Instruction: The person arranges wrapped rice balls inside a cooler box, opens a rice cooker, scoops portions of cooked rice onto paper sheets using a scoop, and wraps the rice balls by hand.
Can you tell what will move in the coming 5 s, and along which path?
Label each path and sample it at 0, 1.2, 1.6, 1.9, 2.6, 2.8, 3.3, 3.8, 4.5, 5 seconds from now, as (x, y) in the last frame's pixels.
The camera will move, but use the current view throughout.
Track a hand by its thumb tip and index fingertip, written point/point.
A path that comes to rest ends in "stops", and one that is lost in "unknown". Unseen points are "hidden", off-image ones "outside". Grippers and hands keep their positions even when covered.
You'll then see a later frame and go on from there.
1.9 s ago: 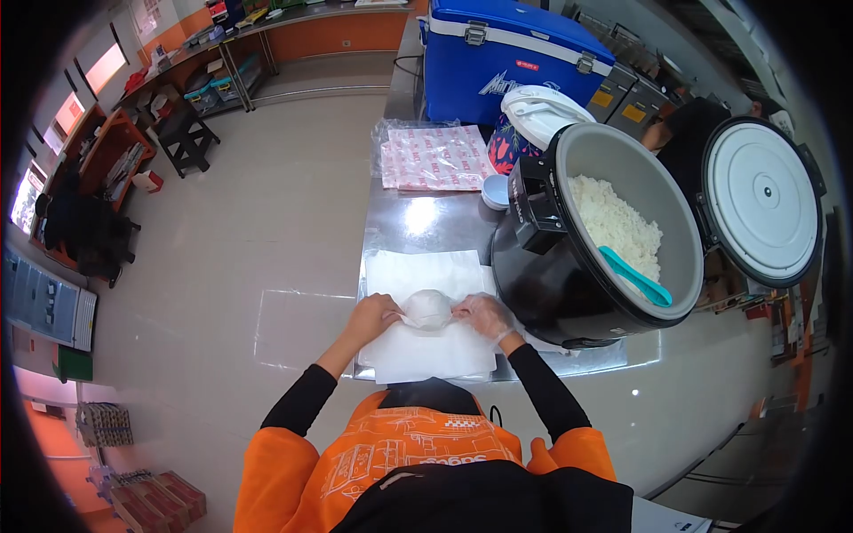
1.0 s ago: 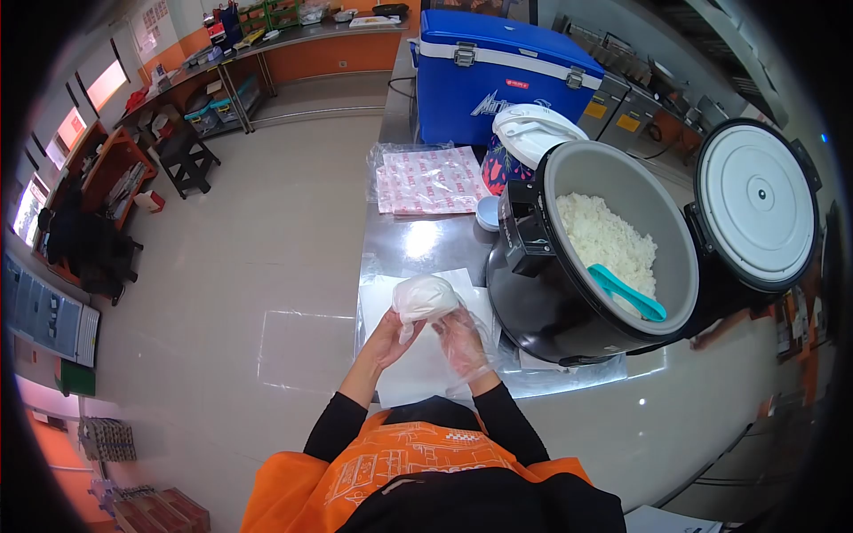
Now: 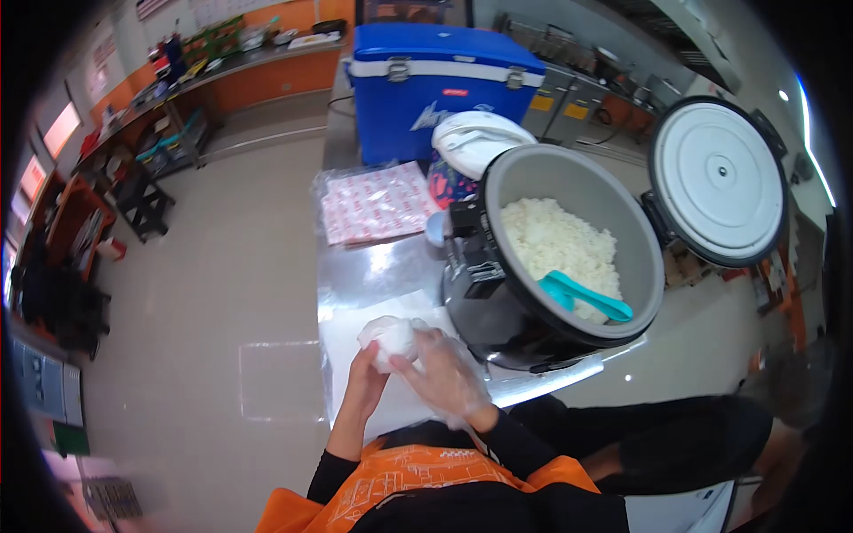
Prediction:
teal rice scoop: (584, 297) (546, 268) (534, 292) (518, 277) (547, 269) (577, 238) (511, 298) (395, 359) (394, 351) (580, 267)
paper-wrapped rice ball: (389, 341) (389, 267) stops
left hand: (366, 337)/(385, 327) (469, 305)/(441, 255) (469, 306)/(449, 267) (469, 307)/(452, 262) (451, 312)/(419, 257) (394, 360)/(372, 328) (389, 398)/(356, 359) (389, 401)/(350, 357) (389, 409)/(365, 376) (384, 424)/(385, 419)
right hand: (399, 356)/(415, 325) (568, 279)/(568, 268) (556, 301)/(559, 300) (532, 295)/(543, 287) (557, 273)/(558, 287) (585, 241)/(571, 254) (523, 312)/(500, 321) (411, 373)/(411, 343) (415, 380)/(410, 347) (605, 279)/(595, 249)

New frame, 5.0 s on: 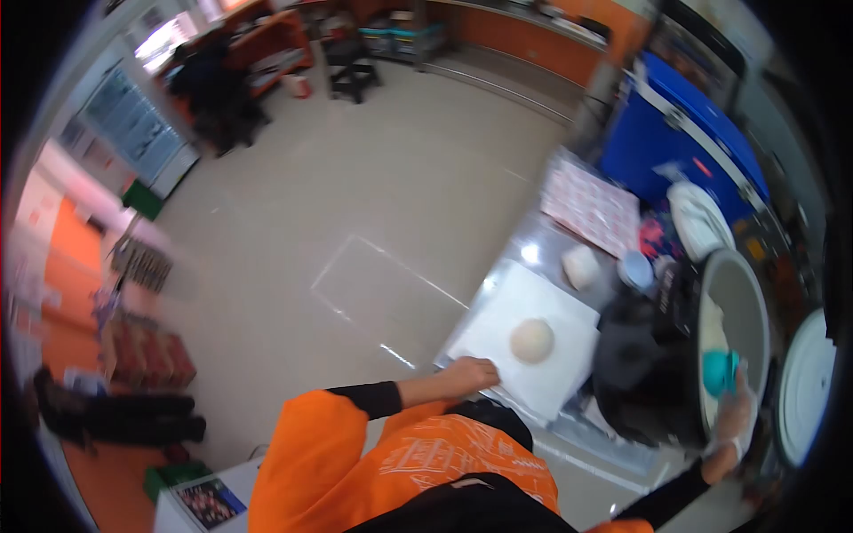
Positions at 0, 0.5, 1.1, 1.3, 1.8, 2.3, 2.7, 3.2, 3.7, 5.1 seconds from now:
teal rice scoop: (721, 373) (717, 384) (711, 397) stops
paper-wrapped rice ball: (532, 340) (532, 340) (534, 338) (533, 337) (535, 337) (536, 336) (537, 337) (533, 346) (529, 357) (530, 346)
left hand: (489, 387)/(493, 383) (507, 380)/(507, 376) (517, 322)/(520, 308) (518, 326)/(522, 310) (521, 325)/(528, 312) (535, 300)/(551, 289) (549, 302)/(561, 292) (536, 336)/(536, 335) (519, 349)/(527, 345) (496, 350)/(509, 339)
right hand: (730, 395)/(738, 367) (644, 397)/(663, 368) (563, 346)/(563, 348) (558, 340)/(557, 342) (563, 342)/(564, 340) (535, 358)/(538, 348) (532, 359)/(539, 340) (533, 354)/(541, 345) (545, 361)/(550, 359) (543, 373)/(543, 364)

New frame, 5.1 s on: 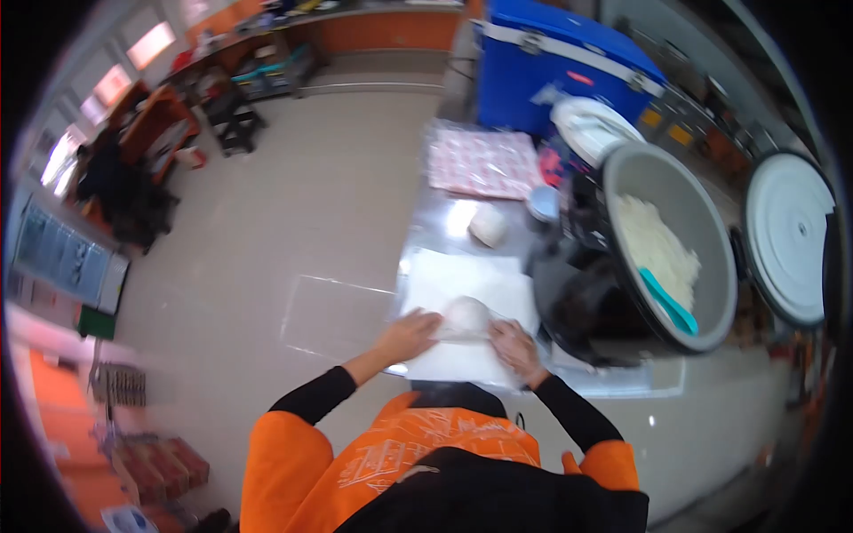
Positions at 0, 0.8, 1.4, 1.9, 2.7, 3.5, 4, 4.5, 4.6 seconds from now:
teal rice scoop: (668, 301) (668, 301) (668, 301) (668, 301) (668, 301) (667, 241) (630, 275) (621, 277) (623, 280)
paper-wrapped rice ball: (465, 318) (465, 319) (478, 281) (471, 288) (433, 220) (476, 213) stops
left hand: (432, 336)/(439, 321) (447, 320)/(451, 304) (456, 297)/(468, 274) (447, 298)/(449, 275) (435, 214)/(432, 219) (543, 209)/(509, 169) (603, 262)/(553, 193) stops
right hand: (490, 339)/(488, 330) (487, 326)/(486, 307) (498, 293)/(489, 274) (502, 272)/(486, 265) (665, 250)/(680, 231) (679, 256)/(685, 239) (645, 296)/(646, 293) stops

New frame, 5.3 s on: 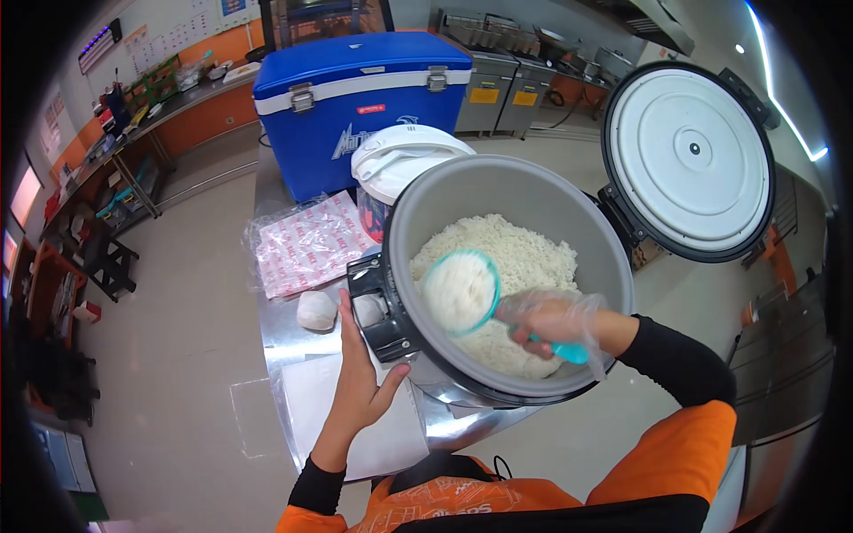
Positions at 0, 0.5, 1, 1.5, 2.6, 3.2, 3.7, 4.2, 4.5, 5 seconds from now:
teal rice scoop: (490, 305) (405, 395) (345, 419) (343, 423) (523, 337) stops
left hand: (404, 364)/(336, 304) (344, 457)/(308, 420) (346, 457)/(297, 423) (354, 479)/(349, 469) (346, 485)/(339, 476) (329, 459)/(324, 457) (320, 419)/(313, 406) (322, 414)/(317, 398) (324, 394)/(321, 373) (325, 391)/(331, 372)
right hand: (494, 316)/(498, 323) (415, 415)/(398, 415) (366, 430)/(359, 400) (364, 439)/(353, 409) (460, 434)/(465, 385) (380, 438)/(387, 436) (367, 406)/(371, 404) (363, 418)/(361, 408) (352, 449)/(347, 439) (355, 451)/(346, 434)

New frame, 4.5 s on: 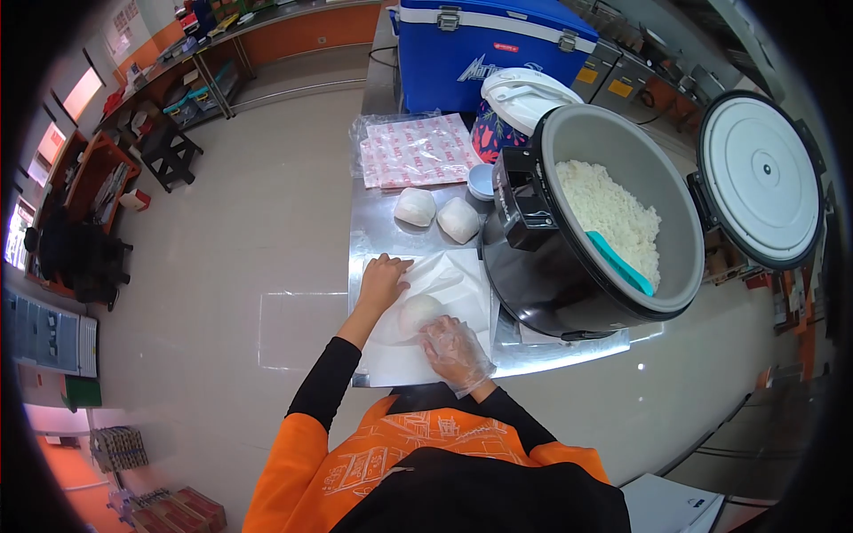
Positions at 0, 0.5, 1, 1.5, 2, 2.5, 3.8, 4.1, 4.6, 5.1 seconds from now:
paper-wrapped rice ball: (421, 314) (421, 316) (421, 320) (428, 323) (422, 319) (420, 318) (421, 321) (422, 319) (422, 315) (418, 286)
left hand: (406, 287)/(410, 264) (412, 281)/(423, 263) (422, 309)/(422, 306) (422, 334)/(430, 320) (409, 327)/(405, 306) (390, 320)/(391, 302) (394, 337)/(394, 329) (397, 328)/(395, 311) (398, 314)/(398, 304) (393, 300)/(401, 282)
right hand: (427, 343)/(425, 332) (427, 347)/(424, 327) (424, 338)/(422, 319) (443, 346)/(447, 341) (438, 322)/(439, 314) (452, 310)/(450, 292) (453, 332)/(450, 325) (449, 315)/(449, 309) (450, 319)/(450, 302) (436, 299)/(428, 279)

